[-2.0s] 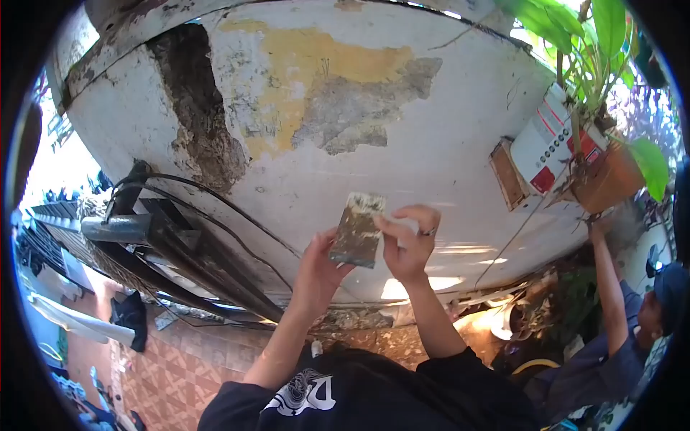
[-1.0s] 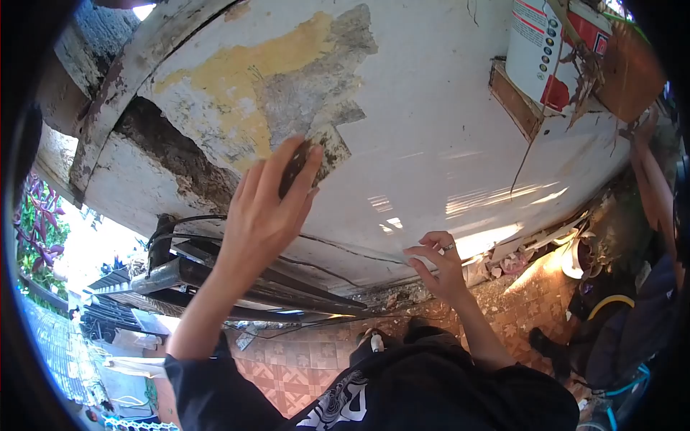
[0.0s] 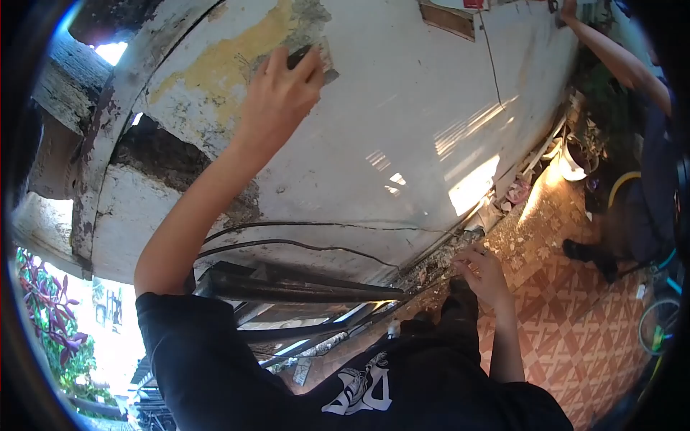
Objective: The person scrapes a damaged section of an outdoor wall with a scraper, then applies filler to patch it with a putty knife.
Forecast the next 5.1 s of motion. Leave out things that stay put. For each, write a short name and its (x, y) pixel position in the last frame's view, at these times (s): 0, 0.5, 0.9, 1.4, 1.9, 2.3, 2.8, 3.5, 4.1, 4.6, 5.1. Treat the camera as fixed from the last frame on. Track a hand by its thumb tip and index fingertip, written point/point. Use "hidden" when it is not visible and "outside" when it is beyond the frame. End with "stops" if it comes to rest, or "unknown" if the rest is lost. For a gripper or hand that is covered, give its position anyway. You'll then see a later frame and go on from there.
worn metal scraper: (307, 56) (287, 43) (293, 25) (316, 14) (307, 15) (312, 19) (316, 18) (323, 219) (345, 250) (323, 126) (310, 104)
small white paint flake: hidden hidden hidden hidden hidden hidden hidden hidden hidden (171, 318) (177, 281)
left hand: (298, 83)/(310, 65) (280, 71)/(287, 63) (283, 49)/(287, 48) (305, 36)/(300, 46) (294, 38)/(290, 46) (301, 41)/(301, 47) (308, 44)/(308, 47) (326, 244)/(310, 187) (323, 267)/(339, 232) (176, 310)/(172, 295) (174, 267)/(171, 260)
right hand: (458, 264)/(456, 260) (453, 281)/(451, 277) (452, 278)/(450, 274) (449, 281)/(448, 277) (456, 282)/(455, 279) (458, 288)/(455, 284) (457, 307)/(456, 303) (351, 291)/(345, 244) (345, 278)/(349, 238) (322, 148)/(330, 109) (309, 117)/(311, 83)

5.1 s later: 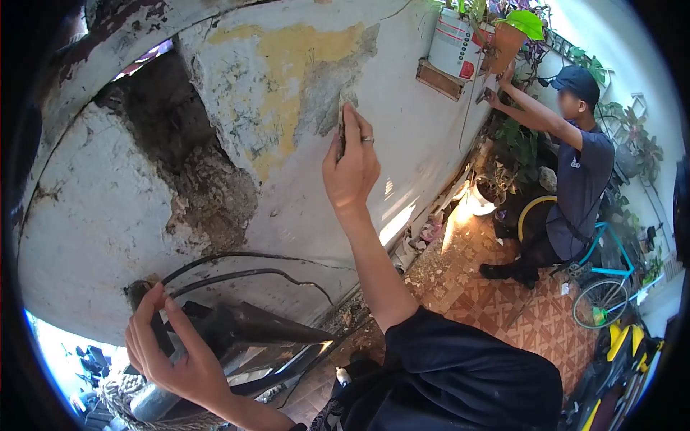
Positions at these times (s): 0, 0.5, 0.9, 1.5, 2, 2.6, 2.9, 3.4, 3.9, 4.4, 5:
worn metal scraper: (343, 124) (337, 124) (345, 122) (345, 131) (351, 125) (353, 131) (356, 125) (353, 120) (357, 132) (360, 122) (355, 120)
small white paint flake: (169, 324) (171, 321) (175, 321) (177, 324) (180, 321) (182, 317) (182, 314) (184, 312) (181, 309) (201, 298) (196, 303)
left hand: (164, 302)/(156, 291) (169, 298)/(164, 292) (187, 296)/(175, 291) (186, 294)/(174, 290) (183, 292)/(172, 290) (181, 291)/(171, 292) (180, 287)/(171, 290) (186, 296)/(182, 293) (183, 293)/(180, 292) (187, 286)/(183, 287) (190, 291)/(197, 323)
right hand: (338, 137)/(351, 106) (337, 138)/(346, 102) (349, 136)/(354, 100) (345, 143)/(351, 105) (348, 136)/(355, 100) (358, 137)/(355, 106) (357, 131)/(354, 104) (354, 127)/(355, 98) (362, 135)/(357, 110) (357, 132)/(357, 101) (357, 123)/(358, 96)

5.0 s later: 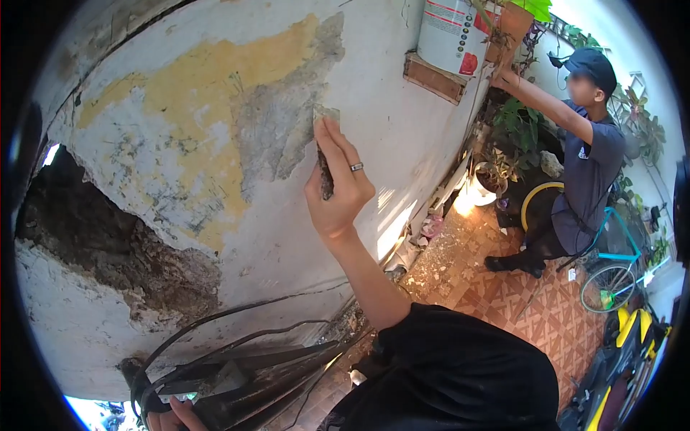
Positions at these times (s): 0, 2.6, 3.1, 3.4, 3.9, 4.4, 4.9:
worn metal scraper: (322, 153) (345, 106) (335, 150) (354, 102) (340, 145) (333, 113) (366, 146)
right hand: (327, 154)/(322, 120) (350, 107)/(339, 77) (335, 151)/(324, 127) (354, 97)/(345, 70) (338, 148)/(323, 120) (334, 124)/(330, 83) (359, 145)/(355, 111)

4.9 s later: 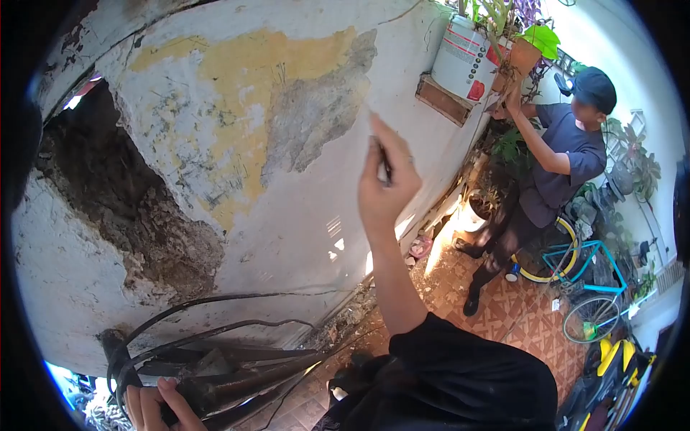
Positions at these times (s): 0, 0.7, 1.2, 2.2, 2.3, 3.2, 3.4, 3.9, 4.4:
worn metal scraper: (381, 151) (402, 72) (368, 119) (406, 86) (429, 83) (372, 86) (367, 87) (396, 120) (373, 91)
right hand: (374, 150)/(375, 118) (406, 77)/(407, 49) (367, 128)/(367, 92) (402, 88)/(403, 62) (412, 82)/(418, 63) (364, 101)/(378, 67) (364, 101)/(373, 69) (394, 116)/(394, 89) (372, 98)/(382, 62)

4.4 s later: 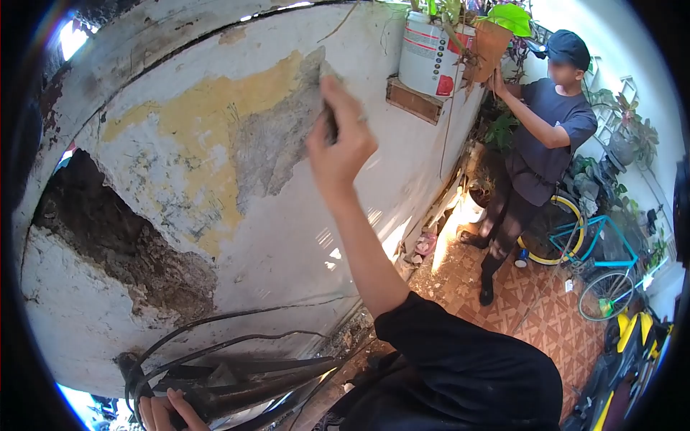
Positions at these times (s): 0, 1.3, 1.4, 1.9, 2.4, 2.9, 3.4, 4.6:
worn metal scraper: (329, 108) (338, 93) (338, 92) (352, 77) (382, 99) (332, 140) (328, 174) (309, 146)
right hand: (331, 115)/(332, 78) (343, 96)/(333, 66) (338, 99)/(330, 68) (359, 92)/(342, 66) (372, 102)/(372, 80) (328, 146)/(332, 107) (322, 171)/(330, 135) (310, 164)/(329, 123)

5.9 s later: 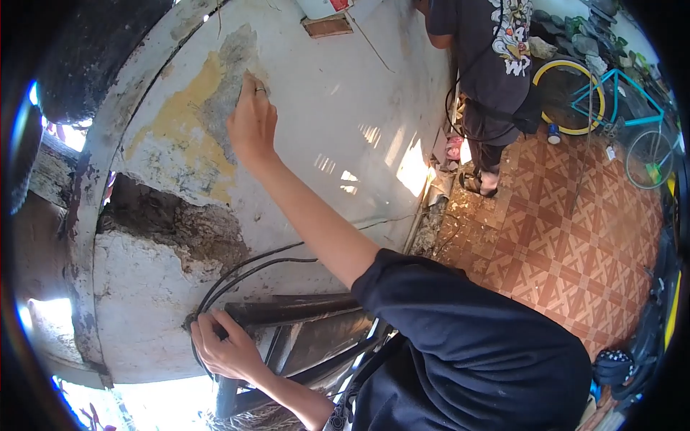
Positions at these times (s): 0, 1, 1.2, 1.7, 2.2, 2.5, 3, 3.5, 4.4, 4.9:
worn metal scraper: (243, 95) (254, 84) (268, 77) (251, 104) (252, 100) (263, 106) (255, 112) (258, 101) (272, 105) (268, 101)
right hand: (242, 106)/(249, 78) (251, 93)/(259, 70) (270, 87)/(270, 65) (257, 116)/(257, 83) (251, 118)/(257, 81) (264, 125)/(257, 89) (258, 130)/(254, 96) (259, 120)/(257, 87) (277, 121)/(263, 87) (276, 113)/(262, 80)

